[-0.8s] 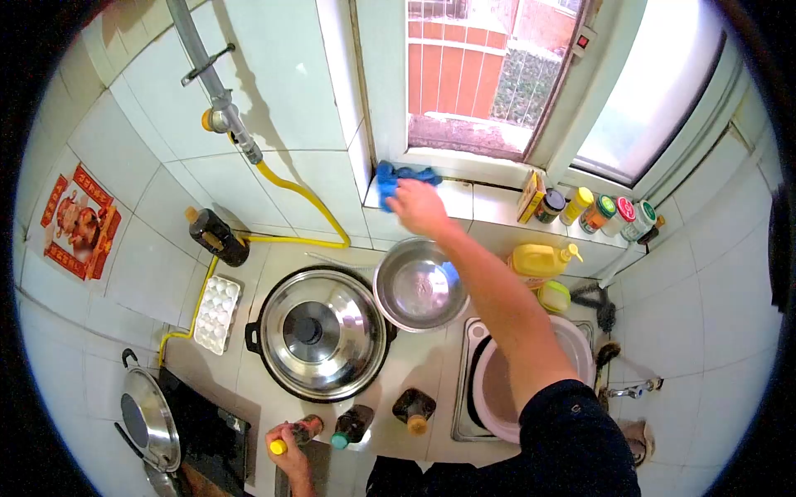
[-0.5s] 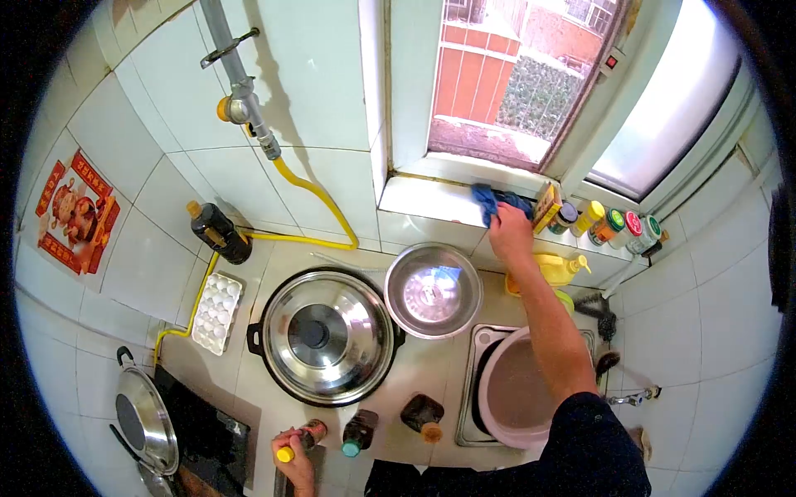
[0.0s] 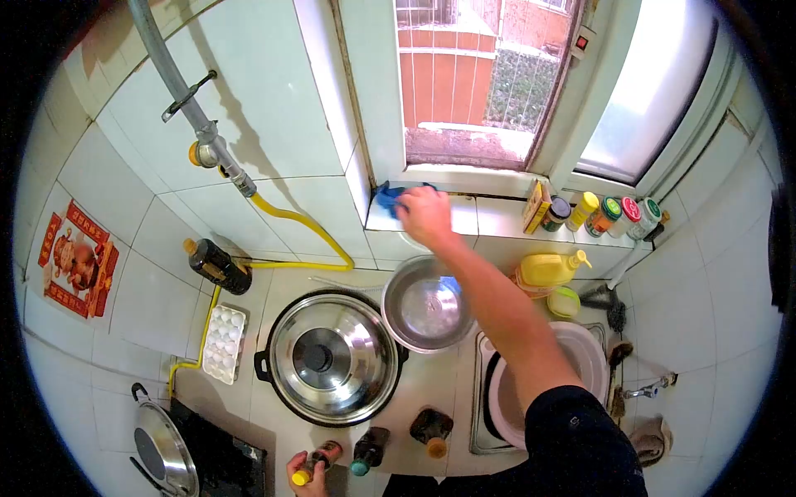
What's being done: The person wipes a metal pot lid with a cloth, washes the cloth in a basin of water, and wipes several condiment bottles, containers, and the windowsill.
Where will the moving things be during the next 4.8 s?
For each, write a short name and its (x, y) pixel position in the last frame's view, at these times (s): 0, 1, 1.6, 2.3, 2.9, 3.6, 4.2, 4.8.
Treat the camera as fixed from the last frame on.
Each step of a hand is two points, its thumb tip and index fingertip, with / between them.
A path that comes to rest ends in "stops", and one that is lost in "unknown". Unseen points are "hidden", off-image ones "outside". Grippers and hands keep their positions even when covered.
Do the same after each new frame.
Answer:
blue cleaning cloth: (393, 199) (466, 215) (513, 312) (542, 361) (551, 374) (573, 300) (534, 205) (526, 204)
sauce bottle with yellow cap: (318, 461) (246, 448) (436, 386) (468, 396) (462, 407) stops
small yellow seasoning box: (536, 206) (536, 206) (536, 206) (536, 206) (536, 206) (515, 207) (452, 243) (431, 260)
left hand: (319, 463)/(304, 457) (236, 464)/(215, 445) (442, 403)/(446, 376) (470, 411)/(485, 396) (452, 390)/(476, 373) (533, 232)/(521, 207) (474, 269)/(460, 233) (453, 285)/(435, 243)
right hand: (399, 213)/(402, 208) (479, 229)/(478, 227) (518, 297)/(512, 304) (551, 350)/(544, 349) (559, 364)/(552, 362) (573, 306)/(570, 282) (536, 217)/(536, 215) (529, 215)/(526, 205)

